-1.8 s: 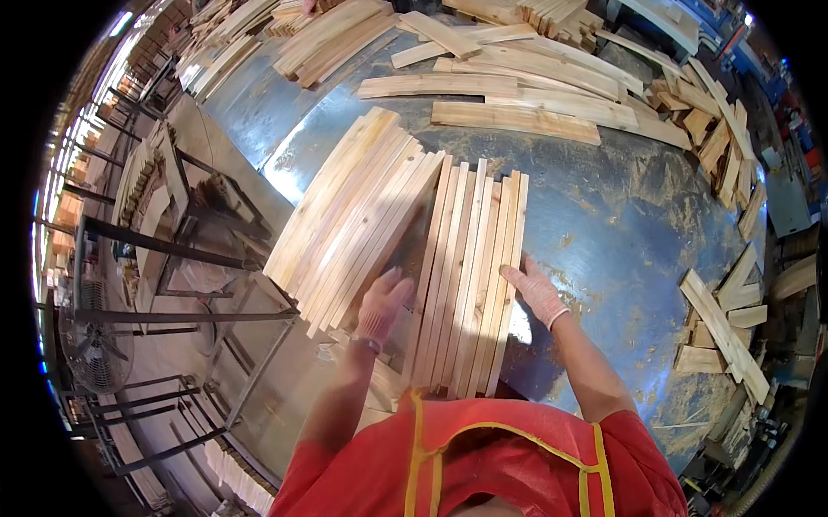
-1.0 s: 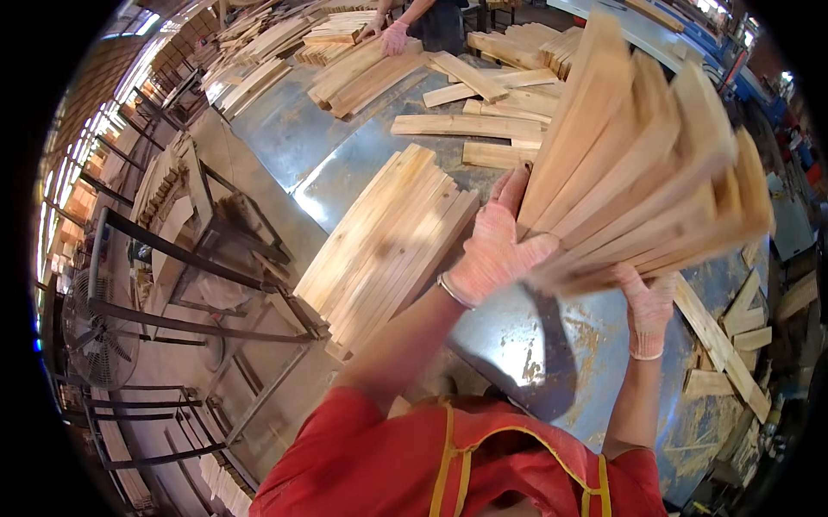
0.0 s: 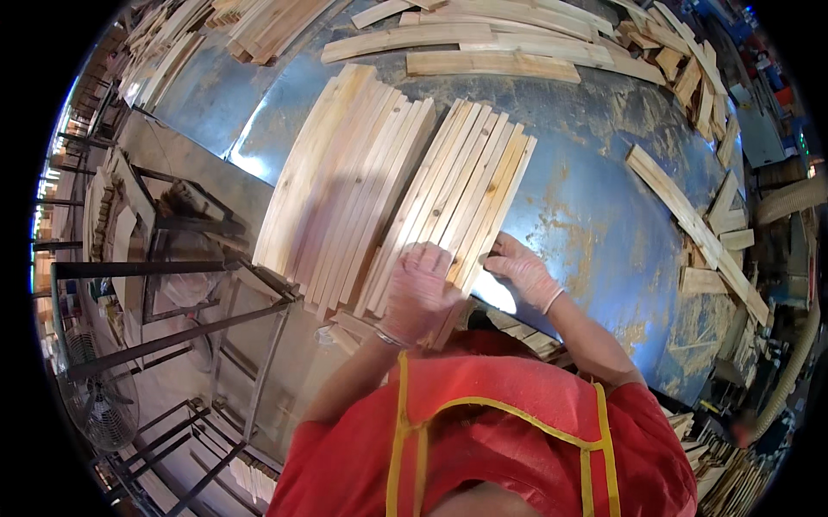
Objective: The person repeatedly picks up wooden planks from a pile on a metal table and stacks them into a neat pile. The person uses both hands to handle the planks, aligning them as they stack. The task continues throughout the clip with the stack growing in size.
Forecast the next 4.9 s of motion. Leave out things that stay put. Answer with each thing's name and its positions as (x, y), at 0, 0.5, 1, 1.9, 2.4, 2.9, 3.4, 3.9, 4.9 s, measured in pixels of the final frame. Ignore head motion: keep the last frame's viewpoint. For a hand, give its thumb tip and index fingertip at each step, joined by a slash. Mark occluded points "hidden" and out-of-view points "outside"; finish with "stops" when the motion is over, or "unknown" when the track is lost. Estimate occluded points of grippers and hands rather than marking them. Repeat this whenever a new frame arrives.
bundle of wooden planks: (448, 213) (437, 209) (428, 210) (418, 179) (307, 150) (319, 118) (306, 125) (293, 136) (297, 145)
stack of flat wooden planks: (340, 187) (340, 187) (340, 187) (315, 176) (240, 138) (248, 138) stops
yellowish wooden plank: (489, 220) (496, 197) (502, 187) (342, 170) (255, 137) (264, 119) hidden hidden hidden
tan wooden plank: (493, 65) (493, 65) (493, 65) (493, 65) (493, 65) (493, 65) (477, 99) (464, 183) (383, 148)
pale wooden plank: (537, 48) (537, 48) (537, 48) (537, 48) (537, 48) (537, 48) (537, 67) (518, 175) (536, 161)
left hand: (451, 287)/(447, 263) (478, 278)/(454, 245) (495, 242)/(476, 217) (288, 186)/(278, 182) (206, 159)/(214, 155) (330, 165)/(330, 133) (322, 164)/(324, 141) (331, 160)/(329, 132) (372, 183)/(379, 186)
right hand: (488, 260)/(486, 240) (517, 139)/(512, 120) (564, 124)/(557, 115) (439, 236)/(448, 230) (300, 187)/(305, 195) (480, 68)/(491, 63) (518, 82)/(529, 59) (544, 195)/(552, 183) (419, 148)/(426, 134)

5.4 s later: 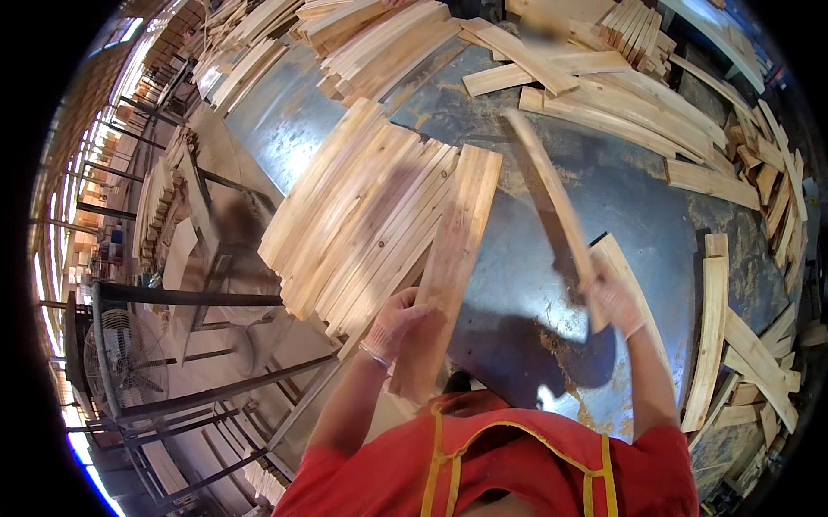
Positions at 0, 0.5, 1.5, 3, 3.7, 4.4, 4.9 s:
bundle of wooden planks: (386, 243) (386, 243) (386, 243) (386, 243) (386, 243) (386, 243) (410, 241)
tan wooden plank: (446, 265) (516, 233) (516, 251) (483, 256) (419, 273) hidden hidden
long wooden plank: (556, 213) (473, 256) (344, 205) (344, 230) (344, 230) hidden hidden
pale wooden plank: (637, 300) (637, 300) (637, 300) (637, 300) (637, 300) (583, 305) (455, 260)
knotty wooden plank: (708, 339) (708, 339) (708, 339) (623, 329) (428, 275) hidden hidden
left hand: (431, 305)/(435, 297) (446, 316)/(453, 290) (326, 255)/(306, 224) (456, 327)/(478, 316) (353, 302)/(328, 269) (346, 277)/(323, 240) (416, 325)/(409, 288)
right hand: (577, 288)/(587, 257) (475, 312)/(494, 274) (496, 320)/(517, 299) (621, 350)/(622, 321) (433, 289)/(450, 266) (575, 300)/(598, 284) (489, 187)/(500, 184)

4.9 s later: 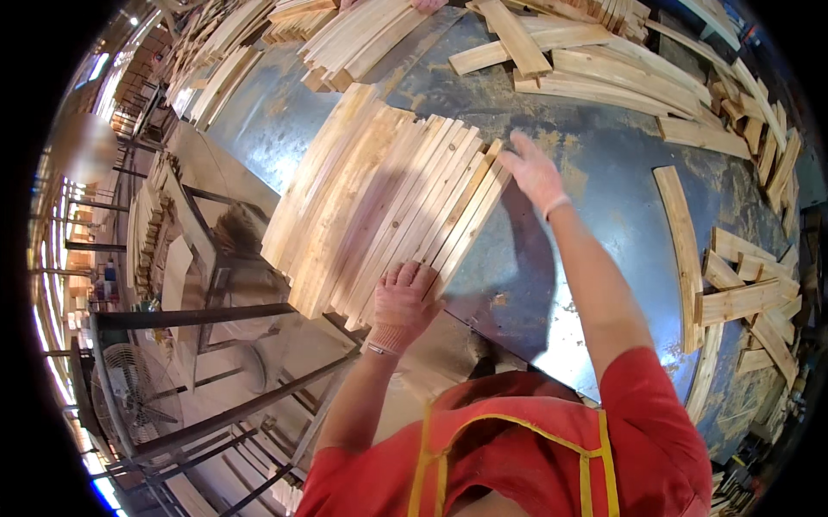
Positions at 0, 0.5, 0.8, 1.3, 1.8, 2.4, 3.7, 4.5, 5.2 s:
pale wooden plank: (472, 233) (465, 249) (465, 249) (465, 249) (465, 249) (465, 249) hidden hidden hidden
tan pine plank: (681, 256) (681, 256) (681, 256) (658, 248) (696, 233) (623, 159) stops
tan pine plank: hidden (778, 338) (778, 338) (778, 338) (778, 338) (673, 282) (643, 182) stops
long brownish wooden plank: hidden (768, 299) (768, 299) (768, 299) (768, 299) (768, 299) (768, 299) (768, 299) (708, 293)
light wooden plank: (459, 220) (498, 131) (632, 232) hidden hidden hidden hidden hidden hidden
pale knotty plank: hidden (724, 394) (724, 394) (724, 394) (724, 394) (724, 394) (724, 394) (700, 276) hidden
left hand: (442, 306)/(429, 269) (482, 179)/(464, 182) (582, 262)/(576, 243) (574, 337)/(576, 303) (545, 344)/(559, 318) (599, 350)/(605, 321) (608, 304)/(603, 303) (566, 311)/(559, 286) (590, 344)/(593, 310)
right hand: (497, 156)/(506, 153) (503, 300)/(497, 274) (603, 305)/(594, 287) (641, 276)/(665, 260) (695, 275)/(725, 260) (655, 304)/(647, 305) (636, 366)/(645, 328) (607, 266)/(618, 239) (691, 307)/(679, 298)

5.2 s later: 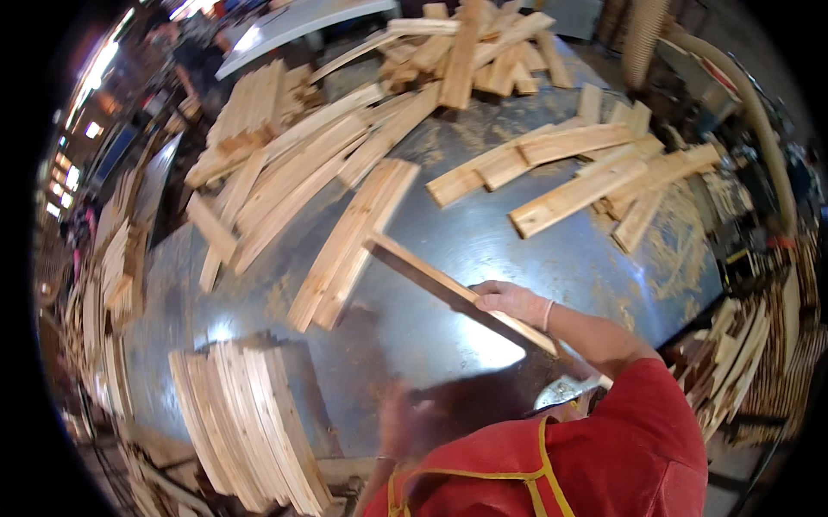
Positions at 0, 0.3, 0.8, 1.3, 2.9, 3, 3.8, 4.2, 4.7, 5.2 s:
long brownish wooden plank: (459, 292) (459, 270) (461, 208) (529, 26) (529, 26) (529, 26) (529, 26) hidden hidden hidden
golden wooden plank: (578, 198) (578, 198) (578, 198) (562, 183) (339, 405) (339, 405) (338, 389) (332, 402) (299, 414) (296, 425)
yellowish knotty plank: hidden hidden (652, 166) (644, 158) hidden hidden (551, 234) (513, 284) (441, 372) (333, 378)
knotty pine plank: hidden hidden hidden hidden hidden hidden (593, 184) (593, 184) (593, 184) (439, 346)
tan wooden board: hidden (620, 184) (620, 184) (620, 184) hidden hidden (481, 254) (463, 273) stops
left hand: (427, 405)/(407, 379) (452, 375)/(463, 369) (411, 358)/(397, 343) (450, 283)/(436, 237) (227, 452)/(223, 449) (229, 450)/(222, 445) (340, 428)/(303, 409) (343, 431)/(337, 422) (343, 438)/(314, 415) (350, 445)/(334, 425)
right hand: (476, 303)/(473, 296) (478, 259)/(455, 262) (493, 313)/(482, 295) (644, 194)/(655, 203) (400, 399)/(379, 379) (406, 401)/(388, 380) (493, 255)/(511, 241) (522, 269)/(525, 267) (447, 363)/(452, 360) (440, 360)/(435, 335)

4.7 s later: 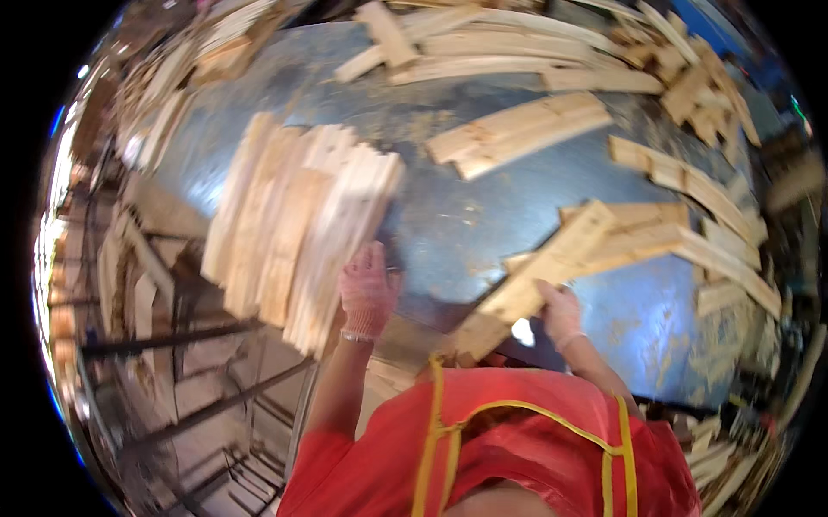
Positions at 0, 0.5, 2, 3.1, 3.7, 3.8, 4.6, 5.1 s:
bundle of wooden planks: (347, 246) (347, 246) (347, 246) (347, 246) (347, 246) (347, 246) (401, 255) (414, 249)
tan pine plank: (511, 124) (511, 124) (480, 232) (612, 246) (548, 253) (516, 249) hidden hidden
tan pine plank: (533, 141) (533, 141) (508, 240) (594, 230) (523, 236) (482, 236) hidden hidden
golden wooden plank: (369, 239) (355, 249) hidden hidden hidden hidden hidden hidden
yellowish knotty plank: (530, 284) (429, 226) (365, 243) hidden hidden hidden hidden hidden
knotty pine plank: (602, 252) (547, 261) (431, 221) (401, 248) hidden hidden hidden hidden
left hand: (395, 288)/(383, 250) (395, 300)/(394, 272) (419, 309)/(430, 290) (546, 308)/(547, 259) (527, 300)/(508, 285) (494, 301)/(478, 284) (348, 358)/(359, 365) (378, 244)/(372, 248)
right hand: (540, 281)/(538, 282) (543, 272)/(548, 250) (493, 249)/(483, 243) (571, 271)/(568, 242) (553, 270)/(552, 253) (515, 266)/(512, 252) (425, 245)/(441, 224) (438, 224)/(455, 203)

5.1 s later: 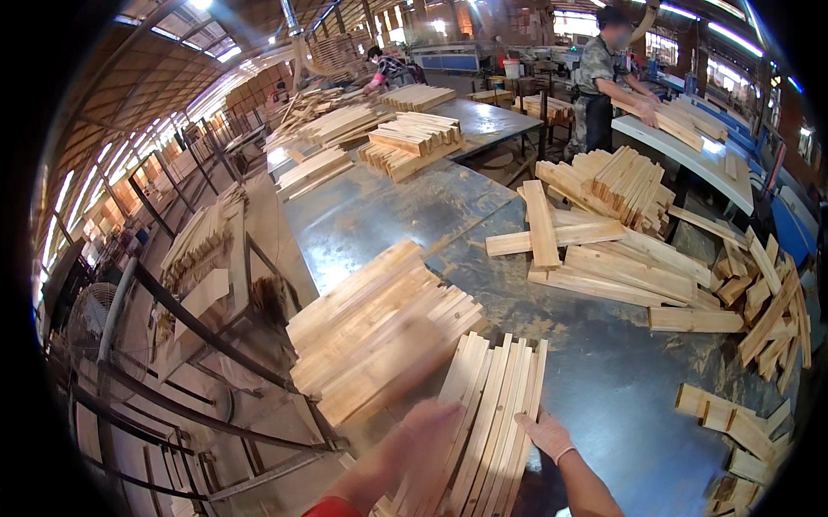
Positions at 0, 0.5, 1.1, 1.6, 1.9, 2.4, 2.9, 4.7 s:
bundle of wooden planks: (481, 427) (549, 399) (483, 420) (461, 415) (453, 405) (455, 404) (452, 408) (427, 422)
left hand: (458, 411)/(447, 408) (516, 400)/(493, 354) (418, 412)/(427, 398) (402, 437)/(413, 417) (405, 460)/(401, 456) (374, 446)/(384, 451) (364, 423)/(392, 428) (508, 348)/(511, 348)
right hand: (516, 420)/(537, 406) (580, 415)/(598, 396) (476, 487)/(507, 460) (469, 445)/(498, 430) (486, 462)/(499, 442) (478, 451)/(488, 435) (468, 451)/(473, 440) (476, 464)/(473, 437)

